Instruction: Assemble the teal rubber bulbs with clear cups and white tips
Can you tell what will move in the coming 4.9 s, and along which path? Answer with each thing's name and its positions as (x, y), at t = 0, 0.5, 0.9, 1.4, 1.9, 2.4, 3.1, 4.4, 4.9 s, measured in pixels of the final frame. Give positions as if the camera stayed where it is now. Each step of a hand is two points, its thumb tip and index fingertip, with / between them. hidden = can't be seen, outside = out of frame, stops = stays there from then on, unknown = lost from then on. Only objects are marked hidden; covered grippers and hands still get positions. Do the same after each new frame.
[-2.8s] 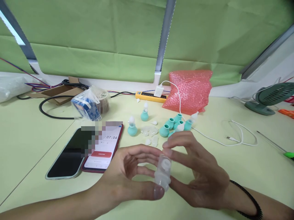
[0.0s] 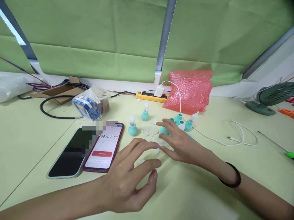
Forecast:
clear plastic cup: hidden hidden (163, 138) (185, 160) (173, 161) (172, 165) (164, 165) (155, 149) (157, 153)
teal rubber bulb: (164, 131) (161, 132) (159, 133) (150, 160) (143, 165) (145, 169) (144, 167) (130, 155) (132, 158)
left hand: (149, 170)/(163, 167) (151, 173)/(164, 171) (151, 167)/(160, 159) (156, 167)/(161, 153) (158, 171)/(162, 155) (160, 175)/(163, 158) (160, 175)/(162, 160) (149, 158)/(155, 142) (150, 160)/(158, 149)
right hand: (163, 146)/(161, 140) (156, 147)/(155, 142) (160, 146)/(160, 138) (181, 176)/(170, 155) (175, 168)/(167, 154) (176, 174)/(172, 163) (179, 172)/(165, 173) (159, 160)/(170, 138) (147, 166)/(140, 160)

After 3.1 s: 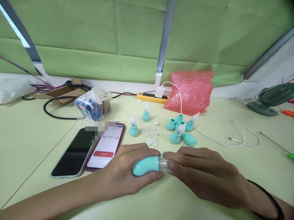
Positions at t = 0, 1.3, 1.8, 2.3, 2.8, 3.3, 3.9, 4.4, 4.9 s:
clear plastic cup: (164, 164) (157, 148) (158, 152) (157, 157) (159, 163) (162, 168) (161, 169) (161, 169) (163, 166)
teal rubber bulb: (146, 166) (132, 154) (134, 157) (131, 160) (132, 165) (135, 169) (136, 170) (136, 170) (139, 170)
white nozzle tip: hidden hidden hidden (172, 149) (176, 163) (179, 169) (177, 169) (176, 169) (181, 167)
left hand: (160, 174)/(163, 159) (150, 157)/(156, 142) (151, 159)/(158, 149) (149, 162)/(156, 152) (150, 166)/(155, 153) (151, 173)/(158, 158) (151, 174)/(161, 159) (152, 175)/(161, 160) (158, 176)/(165, 157)
right hand: (179, 171)/(165, 172) (160, 159)/(170, 138) (148, 165)/(141, 160) (173, 154)/(172, 149) (183, 169)/(172, 159) (185, 177)/(174, 167) (181, 179)/(171, 171) (179, 177)/(172, 174) (186, 178)/(179, 169)

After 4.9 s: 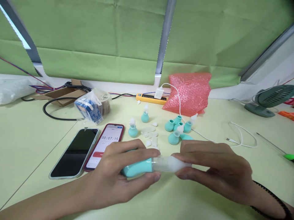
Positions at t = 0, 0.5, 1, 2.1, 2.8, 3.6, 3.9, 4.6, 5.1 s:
clear plastic cup: (161, 164) (167, 153) (169, 135) (165, 132) stops
teal rubber bulb: (137, 168) (152, 161) (165, 140) (161, 137) stops
white nozzle tip: (177, 164) (178, 148) (171, 130) (167, 127) stops
clear plastic cup: (154, 142) (154, 142) (154, 142) (154, 142) hidden hidden hidden hidden (153, 151)
left hand: (155, 173)/(162, 155) (159, 173)/(163, 149) (138, 152)/(143, 149) (137, 157)/(140, 156) (140, 156)/(145, 152) (141, 160)/(145, 156) (141, 159)/(145, 155) (141, 157)/(144, 157) (144, 149)/(147, 149)
right hand: (181, 174)/(174, 166) (186, 144)/(183, 146) (173, 126)/(173, 130) (168, 123)/(168, 125) (155, 154)/(149, 150) (153, 150)/(150, 150) (153, 150)/(152, 149) (155, 150)/(153, 152) (157, 158)/(159, 154)

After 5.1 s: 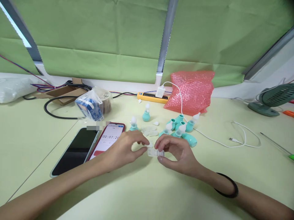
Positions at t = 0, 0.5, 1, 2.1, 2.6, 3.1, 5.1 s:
clear plastic cup: (155, 152) (161, 163) (167, 169) (161, 177) (159, 178) (161, 171) (158, 172)
teal rubber bulb: (190, 140) (190, 140) (190, 140) (190, 140) (190, 140) (190, 140) (190, 172)
left hand: (145, 149)/(149, 149) (154, 166)/(160, 160) (160, 178)/(165, 175) (161, 193)/(164, 174) (157, 192)/(158, 179) (157, 188)/(160, 166) (157, 179)/(173, 161)
right hand: (159, 158)/(161, 154) (164, 172)/(167, 166) (168, 180)/(171, 171) (172, 191)/(172, 190) (178, 199)/(172, 189) unknown

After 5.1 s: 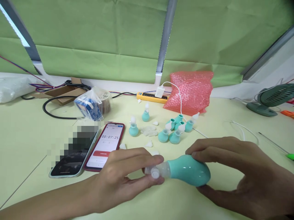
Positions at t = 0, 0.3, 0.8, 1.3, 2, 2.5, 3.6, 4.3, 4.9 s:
clear plastic cup: (158, 171) (153, 171) (149, 171) (145, 172) (152, 175) hidden (158, 152) (152, 156) (156, 159)
teal rubber bulb: (189, 170) (183, 168) (191, 186) (182, 182) (180, 171) (176, 171) (164, 165) (163, 170) (164, 174)
white nozzle tip: (123, 147) (123, 147) (123, 147) (123, 147) (123, 147) (123, 147) hidden (141, 145) (148, 148)
left hand: (157, 178)/(172, 161) (149, 178)/(167, 164) (154, 184)/(160, 163) (152, 183)/(161, 163) (145, 185)/(174, 167) unknown
right hand: (203, 179)/(188, 162) (197, 177)/(181, 160) (185, 206)/(171, 173) (180, 202)/(168, 172) (185, 188)/(168, 161) (183, 169)/(165, 166) (165, 174)/(158, 158) (152, 170)/(155, 174) (152, 169)/(157, 176)

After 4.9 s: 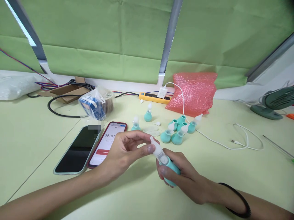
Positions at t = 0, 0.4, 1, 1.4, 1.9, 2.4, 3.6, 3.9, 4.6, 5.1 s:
clear plastic cup: (162, 158) (162, 158) (163, 161) (162, 161) (163, 159) (165, 163) (166, 169) (169, 168) (203, 135) (196, 133)
teal rubber bulb: (171, 173) (172, 177) (174, 183) (175, 185) (178, 188) (182, 193) (179, 191) (176, 177) (205, 143) (192, 139)
white nozzle tip: (155, 147) (156, 148) (157, 151) (157, 151) (157, 149) (158, 152) (158, 159) (165, 160) (201, 129) (200, 128)
left hand: (155, 147)/(155, 143) (156, 149)/(156, 145) (157, 150)/(163, 146) (155, 149)/(161, 147) (154, 146)/(161, 146) (157, 151)/(163, 147) (160, 157)/(172, 170) (158, 151)/(167, 143) (155, 166)/(162, 159) (149, 159)/(152, 156)
right hand: (158, 168)/(164, 175) (159, 169)/(164, 178) (161, 171)/(165, 181) (160, 169)/(164, 180) (161, 165)/(163, 182) (166, 169)/(167, 188) (162, 178)/(172, 196) (162, 176)/(162, 175) (204, 138)/(204, 137) (197, 132)/(201, 133)

